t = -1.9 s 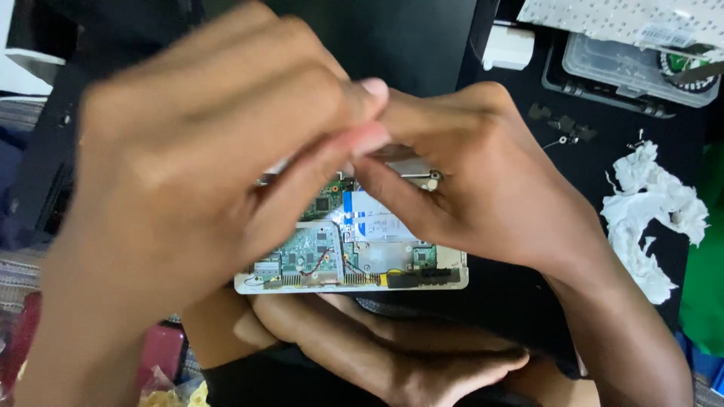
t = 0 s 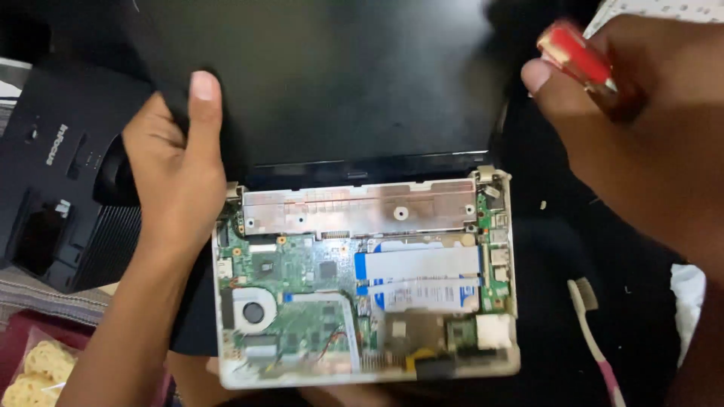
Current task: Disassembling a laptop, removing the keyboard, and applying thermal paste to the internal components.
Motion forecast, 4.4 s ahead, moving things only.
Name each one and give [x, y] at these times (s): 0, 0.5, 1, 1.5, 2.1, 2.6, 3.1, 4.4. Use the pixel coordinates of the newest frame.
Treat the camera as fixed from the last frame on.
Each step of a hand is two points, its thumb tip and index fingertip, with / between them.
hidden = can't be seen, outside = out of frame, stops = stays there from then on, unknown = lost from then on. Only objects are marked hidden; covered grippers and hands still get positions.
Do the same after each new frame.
open white laptop: [362, 203] [379, 249] [371, 259] [364, 247] [328, 181] [321, 164] [326, 178] [330, 179]
red-handled screwdriver: [583, 62] [584, 95] [584, 115] [585, 129] [526, 85] [597, 193] stops
keyboard with top cover frame: [645, 9] [645, 9] [645, 9] [645, 9] [645, 9] outside outside [428, 345]
left hand: [198, 77]/[183, 142] [192, 108]/[175, 172] [180, 118]/[174, 163] [170, 98]/[162, 156] [161, 52]/[171, 48] [163, 59]/[179, 53] [164, 53]/[193, 51] [150, 39]/[197, 66]
right hand: [536, 70]/[586, 124] [597, 132]/[601, 168] [573, 158]/[580, 183] [543, 142]/[546, 154] [564, 104]/[542, 106] outside outside outside

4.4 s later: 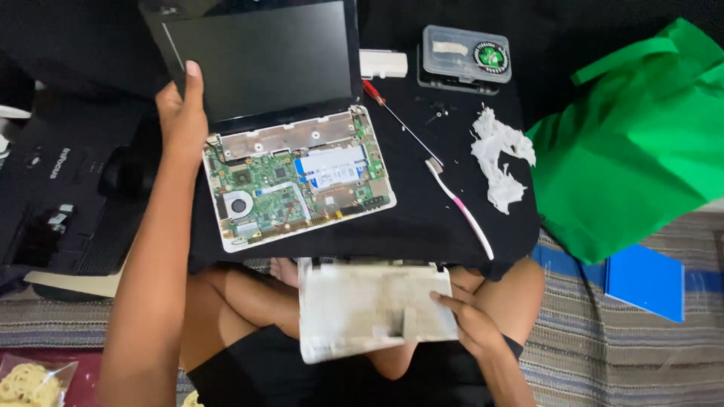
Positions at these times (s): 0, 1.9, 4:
open white laptop: [283, 127] [138, 209] [154, 201]
keyboard with top cover frame: [377, 309] [304, 95] [327, 113]
left hand: [191, 63]/[203, 79] outside [7, 153]/[30, 129]
right hand: [432, 295]/[423, 282] [359, 92]/[359, 82] [356, 148]/[369, 109]

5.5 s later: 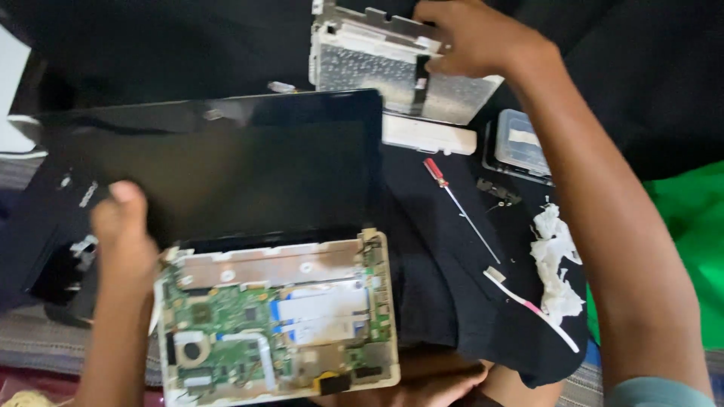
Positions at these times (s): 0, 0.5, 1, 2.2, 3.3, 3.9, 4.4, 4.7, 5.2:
open white laptop: [266, 249] [326, 212] [328, 209] [336, 209] [310, 196] [301, 202] [295, 195] [293, 186] [301, 194]
keyboard with top cover frame: [396, 66] [434, 124] stops
clear plastic screwdriver bit case: [518, 147] [518, 147] [514, 155] [529, 333] [516, 305] [625, 403] stops
black table cloth: [424, 243] [424, 243] [424, 243] [424, 243] [424, 243] [405, 289] [406, 254] [404, 258] [460, 280]
left hand: [126, 182]/[139, 226] [263, 135]/[265, 164] [256, 129]/[250, 158] [272, 169]/[273, 173] [249, 148]/[258, 140] [244, 166]/[235, 178] [235, 148]/[236, 152] [227, 136]/[229, 139] [239, 144]/[227, 167]
right hand: [430, 69]/[422, 34] [536, 90]/[547, 87] [500, 183]/[517, 124] [488, 355]/[529, 301] [465, 307]/[500, 252] [437, 359]/[441, 366] [431, 388]/[432, 398] [441, 390]/[434, 396] outside

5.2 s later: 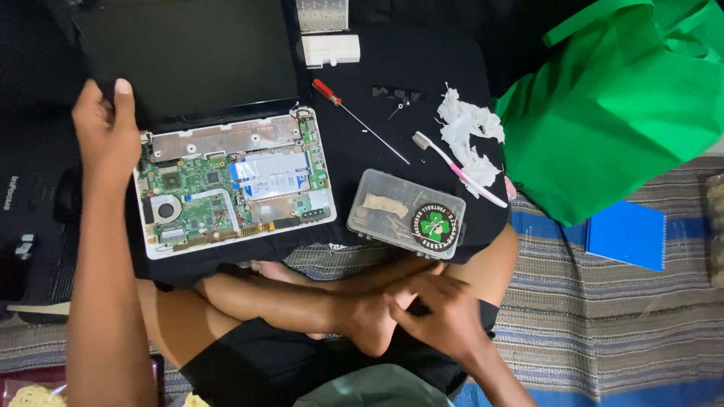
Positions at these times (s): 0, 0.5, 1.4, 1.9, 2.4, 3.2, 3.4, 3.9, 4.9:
clear plastic screwdriver bit case: [406, 215] [409, 216] [402, 183] [403, 181] [424, 189] [389, 184] stops
left hand: [119, 81]/[117, 108] [307, 244]/[294, 208] [354, 259]/[352, 236] [388, 207]/[392, 195] [414, 168]/[428, 150] [122, 56]/[130, 63] [101, 58]/[117, 80] [55, 83]/[103, 88] [187, 186]/[175, 173]
right hand: [392, 293]/[412, 294] [410, 247]/[431, 183] [403, 218]/[435, 143] [405, 221]/[448, 146] [405, 219]/[459, 137] [406, 216]/[422, 168] [414, 158]/[431, 119] [257, 62]/[249, 13] [278, 99]/[269, 15]

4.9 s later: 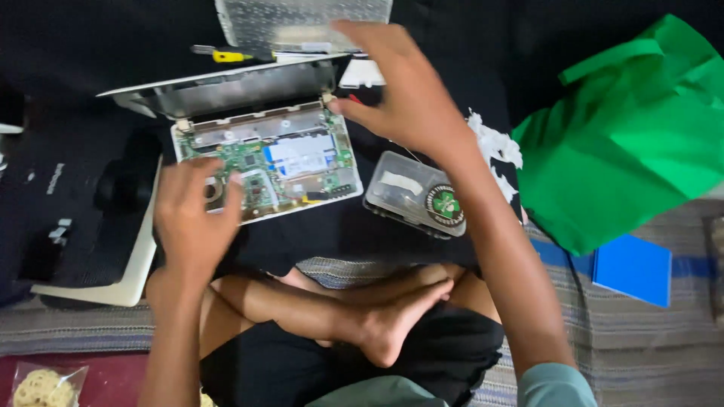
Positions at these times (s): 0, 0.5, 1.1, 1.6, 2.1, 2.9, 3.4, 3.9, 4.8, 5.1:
open white laptop: [258, 136] [258, 136] [258, 136] [258, 136] [258, 136] [258, 136] [258, 136] [258, 136] [267, 146] [268, 147]
clear plastic screwdriver bit case: [416, 196] [417, 192] [419, 179] stops
small metal screwdriver bit: hidden hidden hidden hidden hidden [461, 171] [449, 179] [383, 149] [277, 136] [276, 136]
left hand: [239, 178]/[230, 166] [400, 214]/[416, 197] [422, 106]/[445, 96] [264, 257]/[257, 257] [300, 278]/[284, 306] [291, 278]/[283, 302] [292, 273]/[286, 298] [168, 232]/[171, 242] [222, 113]/[213, 113] [218, 114]/[200, 106]
right hand: [335, 106]/[339, 35] [434, 238]/[490, 174] [430, 230]/[492, 162] [446, 197]/[447, 191] [437, 186]/[438, 189] [463, 176]/[468, 166] [450, 183]/[466, 163] [395, 152]/[382, 148] [281, 130]/[282, 138] [279, 133]/[283, 139]

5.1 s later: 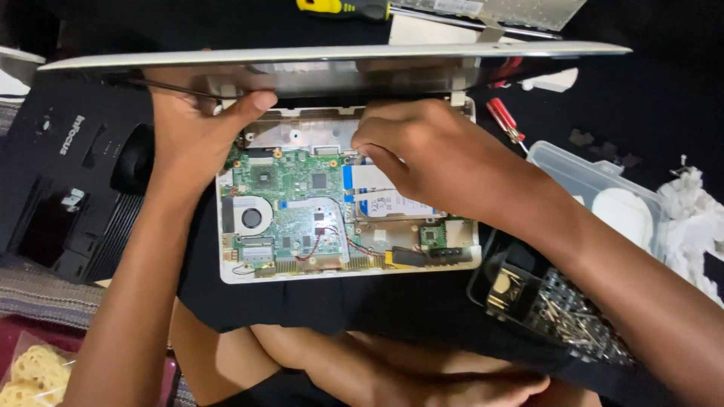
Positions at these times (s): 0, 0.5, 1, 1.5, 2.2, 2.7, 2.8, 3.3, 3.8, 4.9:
open white laptop: [339, 167] [321, 151] [299, 153] [313, 152] [312, 149] [309, 147] [313, 149] [314, 150] [300, 146] [331, 166]
small metal screwdriver bit: [356, 151] [696, 179] [683, 305] hidden hidden hidden hidden hidden hidden hidden
small metal screwdriver bit: hidden hidden hidden hidden hidden hidden hidden hidden [610, 301] [414, 177]
left hand: [270, 90]/[244, 72] [239, 87]/[214, 65] [206, 84]/[200, 61] [218, 84]/[212, 51] [219, 76]/[205, 49] [213, 78]/[201, 52] [217, 78]/[203, 49] [220, 83]/[220, 46] [203, 78]/[193, 53] [259, 90]/[207, 42]
right hand: [362, 148]/[366, 157] [710, 186]/[689, 168] [699, 309]/[675, 296] [626, 310]/[623, 302] [620, 311]/[609, 291] [653, 312]/[654, 285] outside [619, 307]/[622, 302] [616, 301]/[612, 303] [424, 185]/[403, 161]

